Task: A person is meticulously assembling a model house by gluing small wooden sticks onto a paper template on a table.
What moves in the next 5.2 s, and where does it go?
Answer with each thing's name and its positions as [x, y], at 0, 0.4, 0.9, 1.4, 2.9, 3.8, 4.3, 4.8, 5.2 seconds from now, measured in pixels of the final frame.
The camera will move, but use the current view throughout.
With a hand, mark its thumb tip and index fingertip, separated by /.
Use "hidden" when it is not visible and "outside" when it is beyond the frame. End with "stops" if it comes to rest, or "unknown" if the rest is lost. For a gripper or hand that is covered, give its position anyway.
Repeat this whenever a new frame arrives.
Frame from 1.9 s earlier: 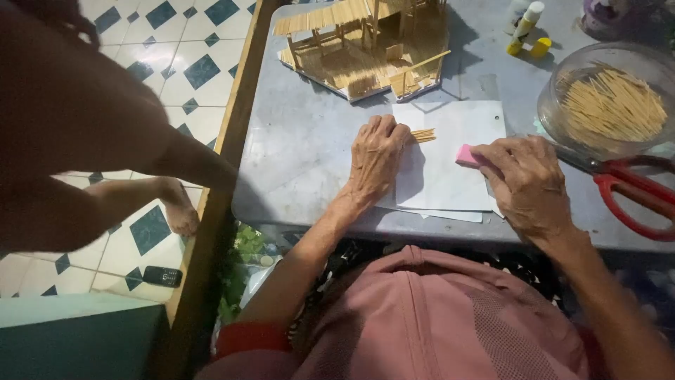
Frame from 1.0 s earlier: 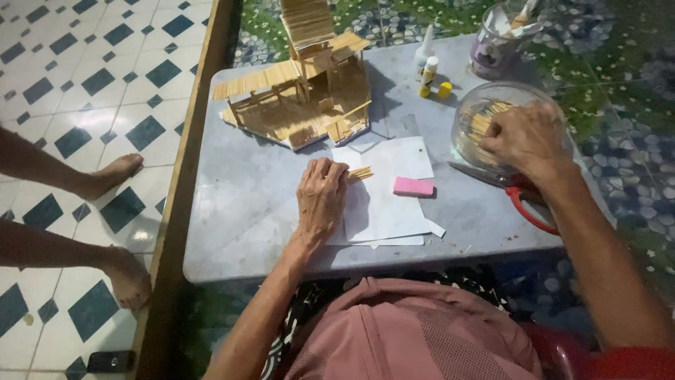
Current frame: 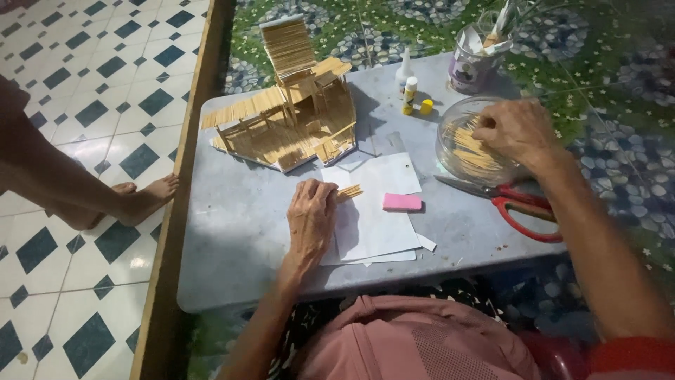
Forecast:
small bunch of toothpicks: hidden hidden hidden hidden [390, 207] [377, 217] [382, 221] [375, 222] [361, 231]
left hand: [333, 191]/[334, 191] [334, 192]/[336, 195] [333, 192]/[331, 194] [331, 193]/[333, 192] [387, 229]/[385, 229] [382, 225]/[379, 235] [383, 231]/[382, 241] [378, 229]/[378, 233] [362, 240]/[361, 243]
right hand: [474, 131]/[483, 135] [465, 140]/[484, 145] [482, 131]/[489, 140] [477, 118]/[478, 112] [387, 214]/[391, 210] [376, 261]/[367, 187] [385, 252]/[367, 190] [395, 241]/[384, 179] [403, 215]/[400, 196]

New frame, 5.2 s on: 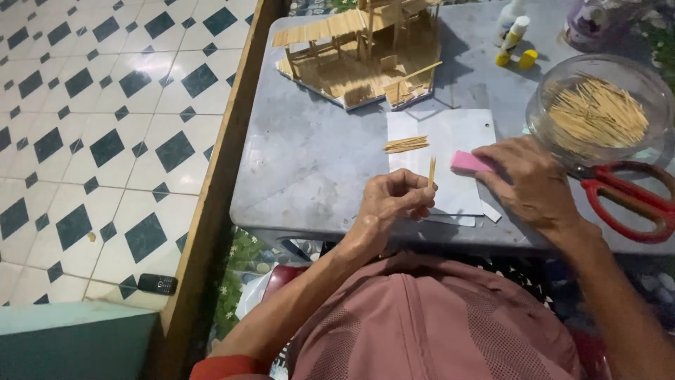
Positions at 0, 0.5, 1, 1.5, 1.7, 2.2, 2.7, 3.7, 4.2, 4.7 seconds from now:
pink rectangular block: [471, 163] [469, 170] [458, 180] [427, 195] [462, 177] [458, 183] [464, 183] [427, 192] [463, 174] [446, 174]
small bunch of toothpicks: [431, 179] [432, 187] [434, 195] [434, 191] [431, 194] [443, 213] [437, 189] [433, 188] [434, 192] [431, 197]
left hand: [431, 189]/[427, 193] [430, 203]/[429, 202] [435, 202]/[435, 206] [423, 210]/[420, 209] [433, 206]/[424, 208] [432, 225]/[441, 221] [441, 202]/[440, 200] [432, 209]/[432, 214] [433, 211]/[430, 208] [434, 206]/[434, 207]
right hand: [475, 175]/[477, 153] [480, 181]/[480, 152] [471, 191]/[463, 167] [445, 199]/[435, 184] [471, 191]/[463, 168] [462, 192]/[453, 196] [435, 210]/[437, 210] [438, 202]/[433, 189] [475, 187]/[466, 172] [461, 187]/[450, 180]

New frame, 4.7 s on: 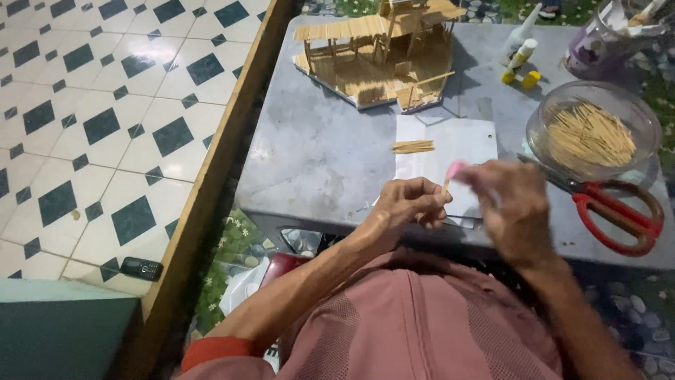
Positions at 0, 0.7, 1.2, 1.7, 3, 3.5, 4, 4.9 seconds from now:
pink rectangular block: [459, 171] [464, 174] [478, 180] stops
left hand: [447, 198]/[446, 200] [440, 202]/[438, 201] [441, 200]/[441, 201] [424, 184]/[427, 172] [390, 167]/[395, 152] [389, 167]/[395, 152] [390, 167]/[397, 151] [395, 165]/[403, 150]
right hand: [472, 184]/[463, 175] [472, 187]/[474, 167] [469, 188]/[475, 168] [464, 178]/[470, 180] [434, 145]/[437, 129] [408, 147]/[412, 139] [407, 149]/[413, 134] [567, 138]/[572, 138]

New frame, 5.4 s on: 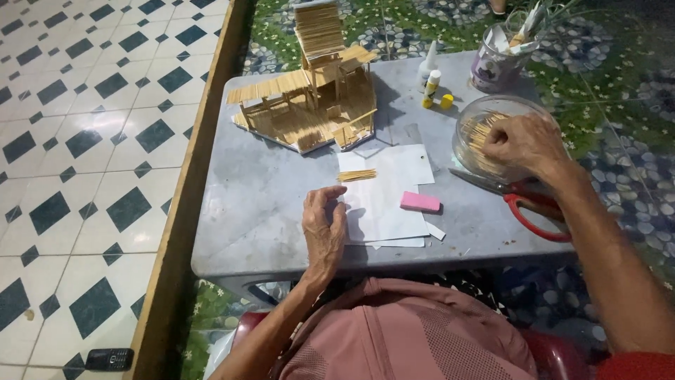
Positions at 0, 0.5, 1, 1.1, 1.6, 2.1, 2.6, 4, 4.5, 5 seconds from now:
pink rectangular block: [421, 202] [421, 202] [421, 202] [421, 202] [421, 202] hidden hidden [415, 203] [408, 214] [389, 230]
small bunch of toothpicks: hidden hidden hidden hidden hidden [392, 228] [382, 215] [364, 206] [352, 200] [365, 206]
left hand: [339, 206]/[343, 190] [338, 207]/[344, 192] [337, 207]/[343, 192] [337, 207]/[343, 193] [339, 206]/[346, 194] [392, 225]/[391, 218] [386, 221]/[385, 225] [366, 211]/[366, 211] [358, 204]/[356, 205] [369, 213]/[368, 214]
right hand: [494, 146]/[492, 151] [479, 151]/[485, 148] [488, 141]/[490, 149] [490, 139]/[491, 143] [484, 129]/[483, 129] [392, 222]/[392, 220] [381, 246]/[384, 180] [423, 209]/[423, 197] [402, 226]/[403, 213] [388, 236]/[396, 229]

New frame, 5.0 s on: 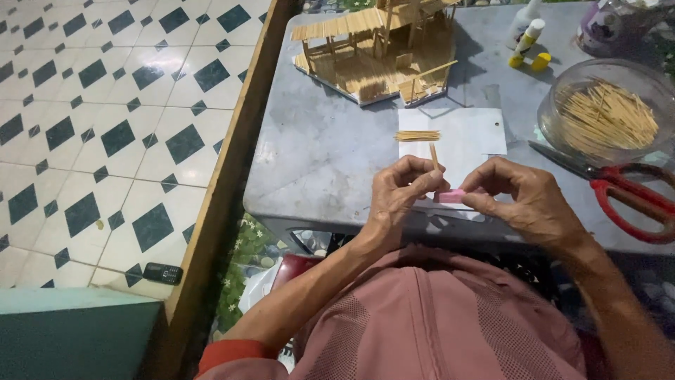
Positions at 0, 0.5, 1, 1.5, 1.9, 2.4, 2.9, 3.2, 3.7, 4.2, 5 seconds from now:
pink rectangular block: [454, 196] [446, 175] [473, 162] [471, 161] [469, 163] [472, 167] [474, 163] [474, 163] [469, 160] [453, 169] [449, 169]
small bunch of toothpicks: [436, 165] [449, 171] [448, 175] [446, 176] [445, 177] [447, 184] [453, 173] [435, 170] [439, 176] [443, 182] [432, 154]
left hand: [440, 173]/[436, 175] [441, 197]/[443, 190] [443, 191]/[445, 187] [441, 191]/[447, 187] [441, 191]/[441, 190] [441, 196]/[444, 199] [449, 184]/[453, 175] [440, 178]/[442, 182] [438, 186]/[438, 188] [445, 186]/[445, 189] [444, 182]/[437, 186]
right hand: [456, 202]/[466, 196] [458, 181]/[457, 161] [486, 175]/[490, 151] [484, 169]/[485, 148] [477, 175]/[484, 154] [469, 170]/[464, 152] [455, 190]/[461, 196] [461, 187]/[460, 179] [480, 175]/[487, 155] [471, 180]/[464, 165] [465, 181]/[457, 166]

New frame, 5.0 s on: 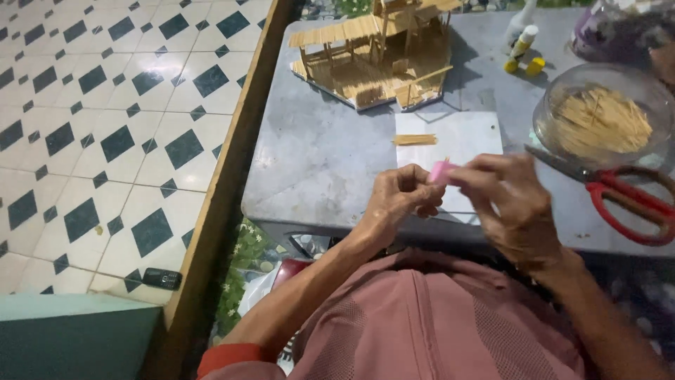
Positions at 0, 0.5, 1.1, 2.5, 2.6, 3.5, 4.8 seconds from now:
pink rectangular block: [444, 173] [486, 159] [482, 163] [489, 167] stops
small bunch of toothpicks: [428, 157] [423, 144] [424, 145] hidden hidden hidden hidden
left hand: [440, 186]/[433, 190] [408, 147]/[407, 149] [407, 142]/[407, 142] [419, 153]/[415, 152] [419, 152]/[416, 151] stops
right hand: [460, 184]/[452, 169] [496, 170]/[492, 155] [491, 171]/[489, 158] [585, 127]/[589, 128] [574, 128]/[582, 125] [600, 125]/[590, 128] [596, 109]/[592, 112]

